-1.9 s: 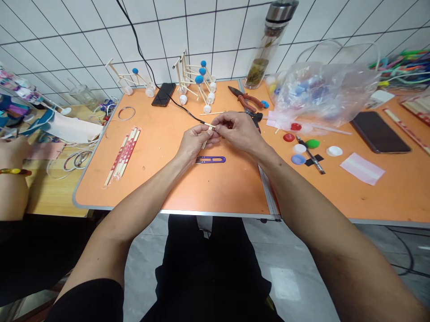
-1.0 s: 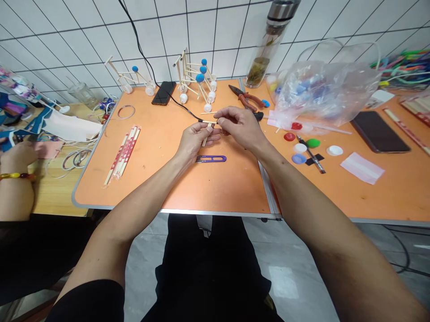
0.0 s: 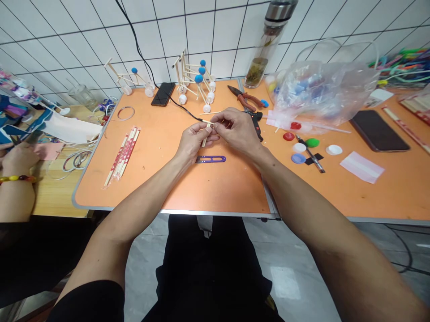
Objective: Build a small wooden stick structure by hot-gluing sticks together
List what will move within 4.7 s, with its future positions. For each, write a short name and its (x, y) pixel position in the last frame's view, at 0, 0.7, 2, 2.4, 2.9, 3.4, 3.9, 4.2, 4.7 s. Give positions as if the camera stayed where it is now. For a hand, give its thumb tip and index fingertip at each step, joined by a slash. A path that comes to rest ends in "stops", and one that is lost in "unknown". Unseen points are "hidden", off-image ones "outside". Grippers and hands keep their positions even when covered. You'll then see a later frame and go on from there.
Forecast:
short wooden stick piece: (206, 135) (206, 134) (191, 125) stops
thin stick with black tips: (207, 122) (207, 123) (213, 128) (208, 144) stops
black hot glue gun: (253, 119) (253, 119) (253, 119) (253, 119) (250, 117) (248, 116) (250, 104) (251, 88) (254, 82)
left hand: (213, 127)/(213, 127) (212, 128)/(213, 127) (197, 110)/(195, 116) (196, 112)/(194, 118) (190, 113)/(195, 117) (198, 117)/(198, 119) (196, 113)/(196, 116) (196, 112)/(195, 118) (197, 109)/(196, 115)
right hand: (212, 124)/(211, 126) (215, 126)/(210, 127) (221, 129)/(215, 130) (216, 140)/(212, 142) unknown

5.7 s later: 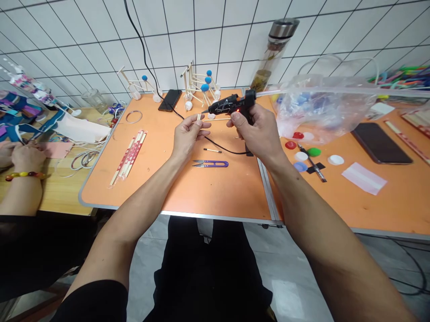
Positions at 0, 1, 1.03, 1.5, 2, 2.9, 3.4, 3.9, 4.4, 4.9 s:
black hot glue gun: (236, 105) (236, 105) (236, 105) (236, 105) (237, 106) (237, 105) (237, 106) (237, 106) (238, 105) (253, 108)
right hand: (224, 110)/(230, 116) (231, 111)/(229, 119) (231, 111)/(229, 119) (231, 110)/(231, 120) (231, 111)/(231, 118) (233, 111)/(232, 119) (233, 111)/(233, 119) (232, 111)/(232, 118) (230, 109)/(233, 120) (244, 118)/(249, 118)

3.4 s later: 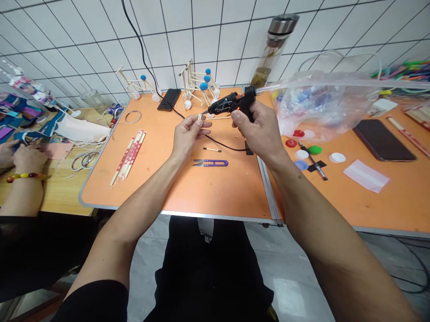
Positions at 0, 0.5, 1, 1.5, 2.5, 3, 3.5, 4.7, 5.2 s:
thin stick with black tips: (212, 149) (212, 149) (212, 149) (212, 149) (212, 149) (211, 150) (216, 127) stops
black hot glue gun: (236, 104) (236, 104) (237, 103) (253, 106) (240, 126) (248, 129) (248, 129) hidden hidden
right hand: (231, 109)/(232, 117) (231, 110)/(231, 117) (228, 107)/(232, 119) (244, 117)/(248, 117) (239, 130)/(237, 130) (223, 147)/(220, 150) (228, 131)/(223, 134) (221, 127)/(219, 126) (223, 126)/(222, 128)

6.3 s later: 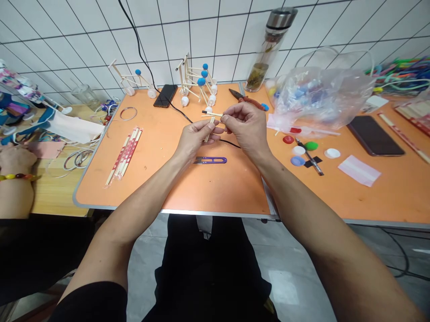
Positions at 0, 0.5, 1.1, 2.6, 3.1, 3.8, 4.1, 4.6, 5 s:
right hand: (222, 119)/(224, 118) (220, 117)/(223, 117) (219, 117)/(223, 118) (218, 119)/(222, 120) (220, 120)/(222, 120) (214, 117)/(221, 116) (231, 101)/(223, 111) (216, 113)/(218, 112) (214, 115)/(217, 117)

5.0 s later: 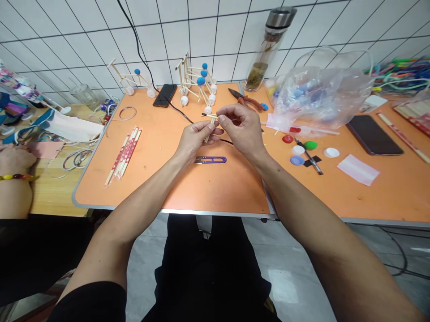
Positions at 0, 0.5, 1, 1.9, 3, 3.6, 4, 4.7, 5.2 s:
short wooden stick piece: (210, 129) (210, 129) (210, 129) (210, 129) (210, 129) (209, 128) (201, 123) (207, 123) (211, 122)
thin stick with black tips: (212, 116) (213, 116) (212, 116) (212, 117) (213, 117) (211, 116) (201, 109) (207, 112) (206, 113)
left hand: (219, 119)/(219, 123) (219, 120)/(220, 123) (219, 120)/(219, 123) (218, 121)/(219, 124) (218, 120)/(219, 125) (217, 118)/(217, 123) (207, 111)/(208, 115) (213, 116)/(213, 117) (199, 99)/(200, 112)
right hand: (213, 114)/(216, 117) (214, 118)/(216, 118) (216, 118)/(216, 118) (217, 120)/(215, 119) (218, 121)/(215, 119) (216, 111)/(217, 113) (211, 122)/(212, 124) (198, 129)/(208, 130) (205, 126)/(210, 130)

